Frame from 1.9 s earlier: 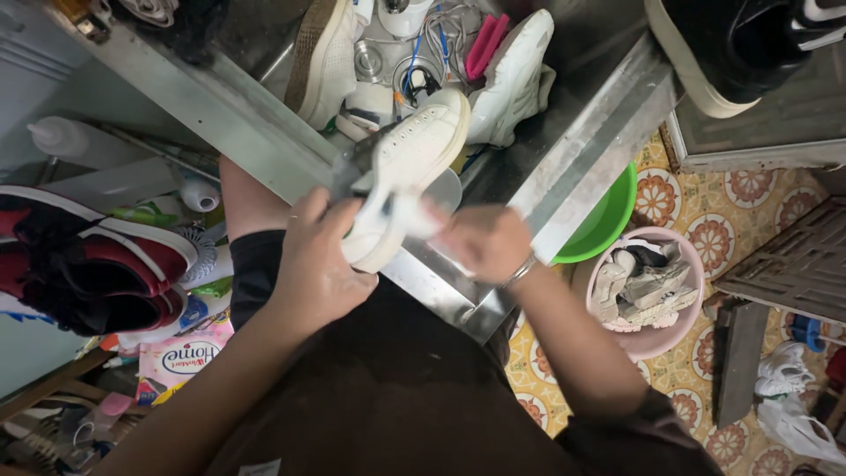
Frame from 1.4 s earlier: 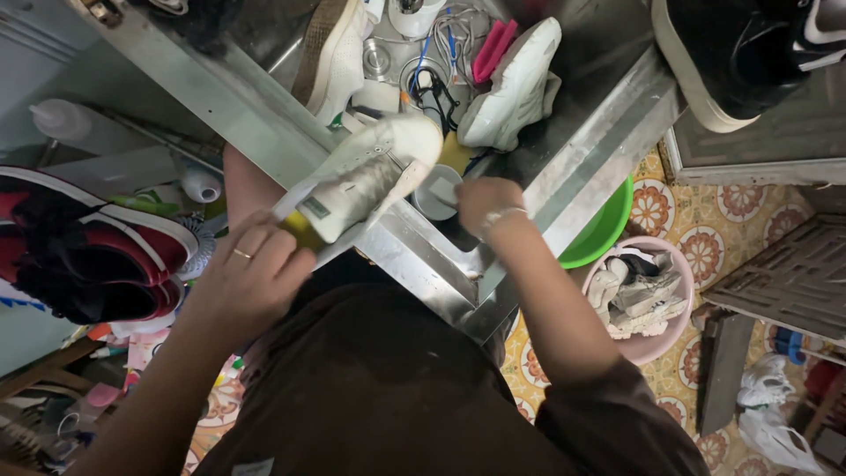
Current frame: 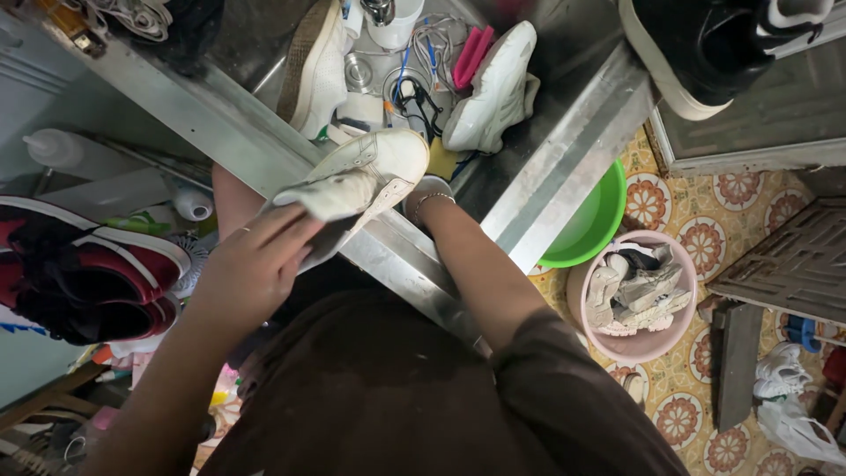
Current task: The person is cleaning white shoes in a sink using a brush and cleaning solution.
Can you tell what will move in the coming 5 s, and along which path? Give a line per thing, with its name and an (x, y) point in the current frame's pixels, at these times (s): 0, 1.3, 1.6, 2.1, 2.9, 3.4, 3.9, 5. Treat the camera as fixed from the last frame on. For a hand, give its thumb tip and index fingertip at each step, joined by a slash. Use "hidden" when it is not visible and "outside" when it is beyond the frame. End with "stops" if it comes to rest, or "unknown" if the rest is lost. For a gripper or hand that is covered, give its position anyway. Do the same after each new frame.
white sneaker with green heel tab: (354, 188) (352, 201) (351, 203) (362, 198) (358, 197) (354, 203) (358, 199) (329, 220)
white scrub brush with blue bristles: hidden (395, 174) (369, 193) (421, 165) (438, 171) (438, 175) (400, 197) (387, 211)
left hand: (300, 255)/(320, 215) (410, 168)/(427, 157) (437, 164)/(442, 168) (421, 179)/(429, 163) (426, 174)/(433, 165) (425, 182)/(429, 171) (424, 182)/(424, 171) (230, 202)/(323, 173)
right hand: (408, 201)/(405, 190) (408, 215)/(404, 166) (385, 233)/(376, 184) (437, 201)/(434, 163) (441, 207)/(445, 193) (440, 209)/(448, 174) (404, 230)/(409, 193) (399, 245)/(400, 203)

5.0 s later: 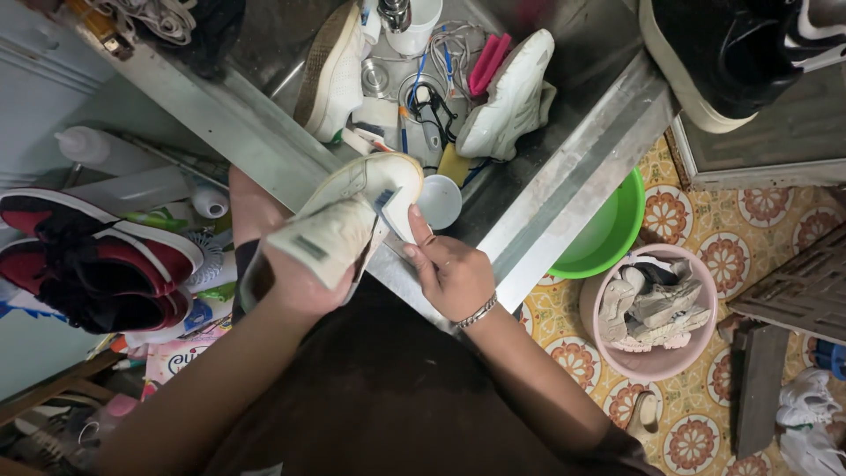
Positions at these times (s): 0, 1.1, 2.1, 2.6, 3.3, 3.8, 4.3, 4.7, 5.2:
white sneaker with green heel tab: (341, 221) (359, 237) (361, 239) (360, 240) (370, 238) stops
white scrub brush with blue bristles: (398, 214) (474, 190) (462, 196) (459, 209) (452, 212) (458, 211) (411, 256) (426, 247) (472, 204)
left hand: (249, 199)/(337, 175) (383, 245)/(412, 227) (416, 291)/(425, 239) (427, 301)/(430, 244) (441, 309)/(449, 225) (444, 315)/(453, 228) (443, 317)/(440, 275) (435, 311)/(452, 243) (441, 316)/(448, 225)
right hand: (408, 248)/(411, 207) (476, 221)/(481, 206) (467, 232)/(478, 191) (482, 249)/(473, 239) (474, 243)/(471, 239) (477, 243)/(470, 225) (431, 284)/(421, 241) (442, 277)/(439, 241) (476, 240)/(481, 212)

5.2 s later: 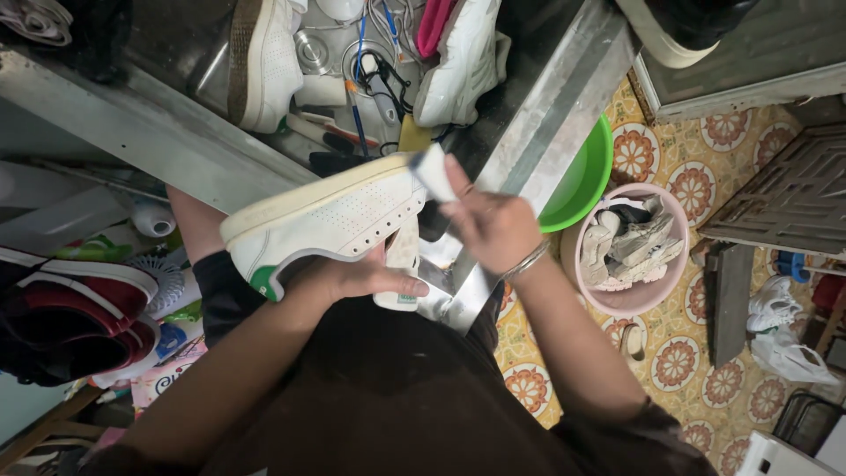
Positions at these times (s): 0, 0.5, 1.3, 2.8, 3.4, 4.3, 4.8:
white scrub brush with blue bristles: (434, 173) (379, 223) (469, 148) (390, 168) (374, 178) (403, 172) (387, 175)
left hand: (420, 294)/(413, 198) (413, 294)/(421, 223) (414, 275)/(411, 197) (332, 243)/(364, 171) (332, 248)/(368, 178) (338, 244)/(372, 182) (346, 247)/(381, 181)
right hand: (443, 211)/(444, 180) (409, 258)/(392, 212) (474, 185)/(484, 144) (421, 208)/(412, 167) (410, 217)/(387, 177) (437, 203)/(422, 177) (414, 214)/(401, 172)

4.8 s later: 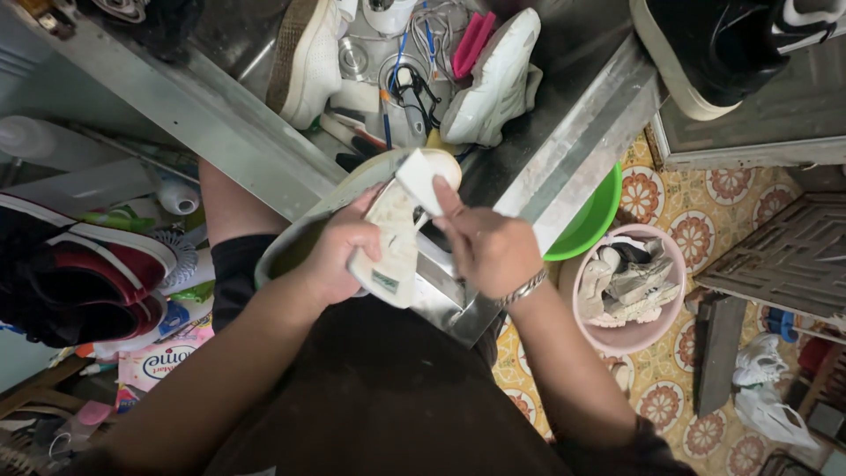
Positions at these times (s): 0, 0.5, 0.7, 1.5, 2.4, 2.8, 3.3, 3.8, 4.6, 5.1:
white scrub brush with blue bristles: (422, 182) (440, 206) (450, 217) (520, 205) (468, 232) (454, 226) (437, 242) (441, 243) (443, 234) (462, 216)
left hand: (372, 246)/(412, 187) (371, 246)/(415, 198) (372, 246)/(415, 192) (330, 223)/(371, 225) (430, 261)/(421, 224) (427, 262)/(415, 236) (424, 262)/(410, 220) (426, 268)/(417, 227) (422, 268)/(413, 240) (425, 268)/(422, 230)
right hand: (442, 223)/(436, 181) (458, 243)/(453, 209) (478, 244)/(470, 222) (516, 238)/(527, 207) (476, 255)/(481, 223) (469, 250)/(468, 219) (455, 270)/(445, 234) (467, 270)/(451, 250) (464, 269)/(458, 255) (477, 247)/(475, 238)

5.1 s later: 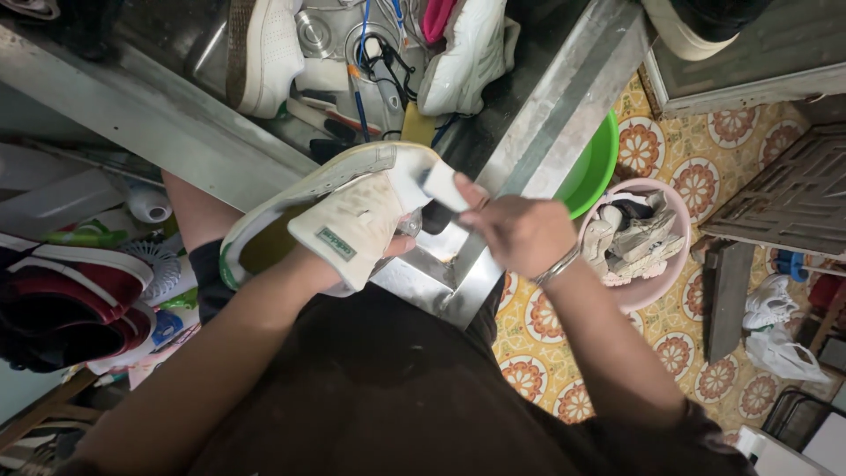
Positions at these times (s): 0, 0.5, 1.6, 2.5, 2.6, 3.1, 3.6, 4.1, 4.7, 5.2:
white sneaker with green heel tab: (337, 214) (337, 210) (338, 211) (342, 196) (341, 194) (335, 193) (344, 195) (337, 197) (334, 206) (337, 198)
white scrub brush with blue bristles: (446, 188) (452, 183) (452, 186) (459, 195) (434, 214) (465, 154) (472, 139) (481, 122) (394, 145) (388, 160)
left hand: (413, 246)/(407, 207) (415, 243)/(410, 211) (408, 245)/(405, 204) (389, 220)/(384, 182) (384, 223)/(381, 187) (387, 223)/(378, 201) (366, 193)/(378, 175) (325, 137)/(395, 148) (326, 125)/(410, 142) (333, 124)/(417, 147)
right hand: (463, 218)/(461, 209) (468, 215)/(463, 189) (464, 219)/(467, 180) (465, 220)/(473, 191) (445, 240)/(446, 212) (474, 185)/(475, 153) (401, 170)/(404, 151) (486, 172)/(496, 135) (424, 184)/(419, 138) (417, 198)/(413, 156)

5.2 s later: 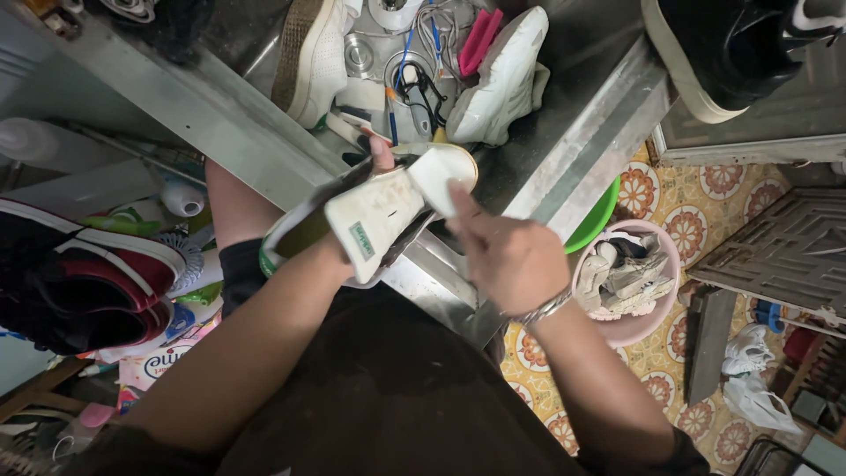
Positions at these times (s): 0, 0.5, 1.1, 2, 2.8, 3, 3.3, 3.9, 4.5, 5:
white sneaker with green heel tab: (373, 212) (376, 211) (376, 212) (365, 234) (362, 242) (366, 224) (360, 207) (364, 204) (356, 192) (422, 224)
white scrub brush with blue bristles: (436, 182) (435, 190) (468, 168) (498, 206) (467, 204) (407, 239) (515, 156) (476, 173) (445, 186) (476, 218)
left hand: (379, 143)/(453, 172) (381, 142)/(455, 174) (391, 148)/(459, 178) (434, 242)/(440, 220) (434, 272)/(437, 255) (437, 273)/(438, 231) (424, 240)/(428, 191) (268, 209)/(353, 157) (343, 217)/(362, 176) (402, 253)/(451, 204)
right hand: (459, 220)/(460, 182) (460, 227)/(457, 189) (477, 217)/(474, 178) (502, 248)/(509, 224) (476, 251)/(473, 223) (452, 274)/(445, 250) (521, 187)/(534, 161) (423, 194)/(423, 185) (463, 207)/(460, 198) (487, 264)/(491, 208)

